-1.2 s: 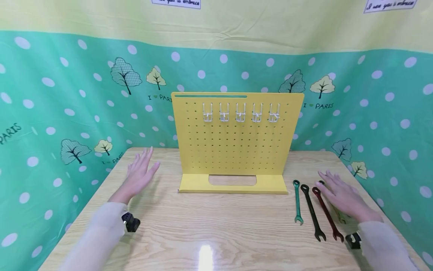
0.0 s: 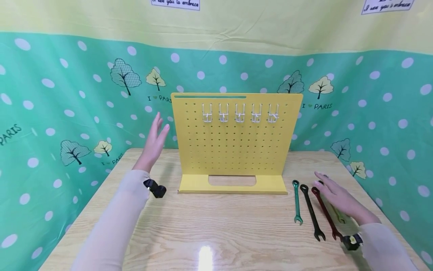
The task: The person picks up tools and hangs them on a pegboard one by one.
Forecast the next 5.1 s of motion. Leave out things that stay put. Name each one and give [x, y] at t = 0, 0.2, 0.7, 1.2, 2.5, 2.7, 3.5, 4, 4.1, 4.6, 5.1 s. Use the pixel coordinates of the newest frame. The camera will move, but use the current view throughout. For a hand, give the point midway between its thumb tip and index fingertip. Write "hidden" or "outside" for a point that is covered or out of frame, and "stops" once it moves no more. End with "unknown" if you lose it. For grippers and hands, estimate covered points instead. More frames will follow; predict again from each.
left hand: [159, 118] [162, 111] [167, 98] [172, 91] stops
right hand: [316, 178] [315, 178] [314, 181] [311, 186] [298, 199] [296, 199] [297, 204] [297, 202] [298, 202] [295, 200] [294, 196]

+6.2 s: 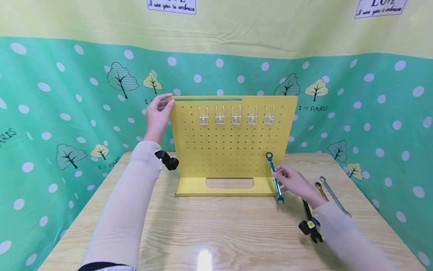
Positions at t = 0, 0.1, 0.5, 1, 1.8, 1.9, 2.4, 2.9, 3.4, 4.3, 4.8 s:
green wrench: [275, 178] [270, 175] [246, 169] [224, 158] [209, 142] [209, 142] [208, 142] [206, 140] stops
right hand: [272, 175] [267, 173] [242, 167] [220, 156] [205, 139] [205, 139] [204, 140] [203, 139] [204, 138] [213, 143] [227, 151]

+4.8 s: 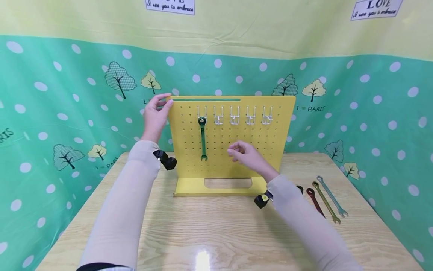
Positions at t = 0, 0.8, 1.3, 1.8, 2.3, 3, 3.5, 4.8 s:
right hand: [225, 151] [262, 168] [285, 184] [302, 194] [305, 203] [303, 206] [303, 208] [301, 204]

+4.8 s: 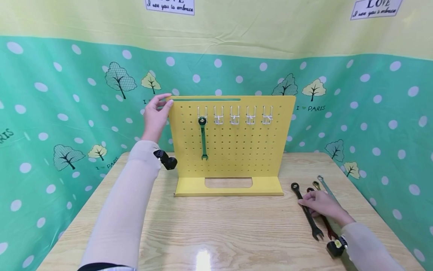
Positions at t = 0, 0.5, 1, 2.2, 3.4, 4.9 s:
black wrench: [306, 211] [304, 207] [298, 200] [257, 170] [225, 145] [221, 141]
right hand: [301, 203] [299, 199] [293, 192] [251, 164] [220, 138] [218, 137]

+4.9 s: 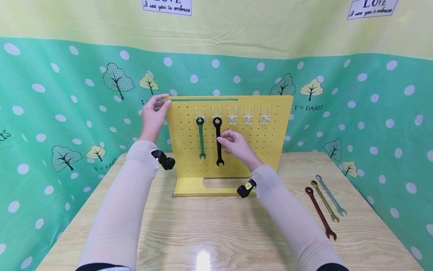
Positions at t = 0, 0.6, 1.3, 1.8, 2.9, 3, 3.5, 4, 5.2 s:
right hand: [216, 137] [219, 139] [238, 148] [253, 161] [303, 193] [307, 195] [316, 201] [315, 204] [315, 206]

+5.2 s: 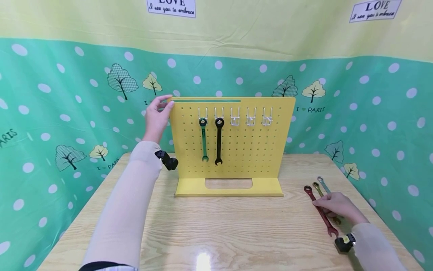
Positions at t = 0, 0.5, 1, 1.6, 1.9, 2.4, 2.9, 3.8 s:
red wrench: [321, 211] [320, 211] [320, 208] [307, 195] [294, 187] [270, 173] [252, 157] [239, 144]
right hand: [317, 208] [316, 204] [315, 199] [301, 187] [288, 180] [266, 167] [247, 151] [235, 138]

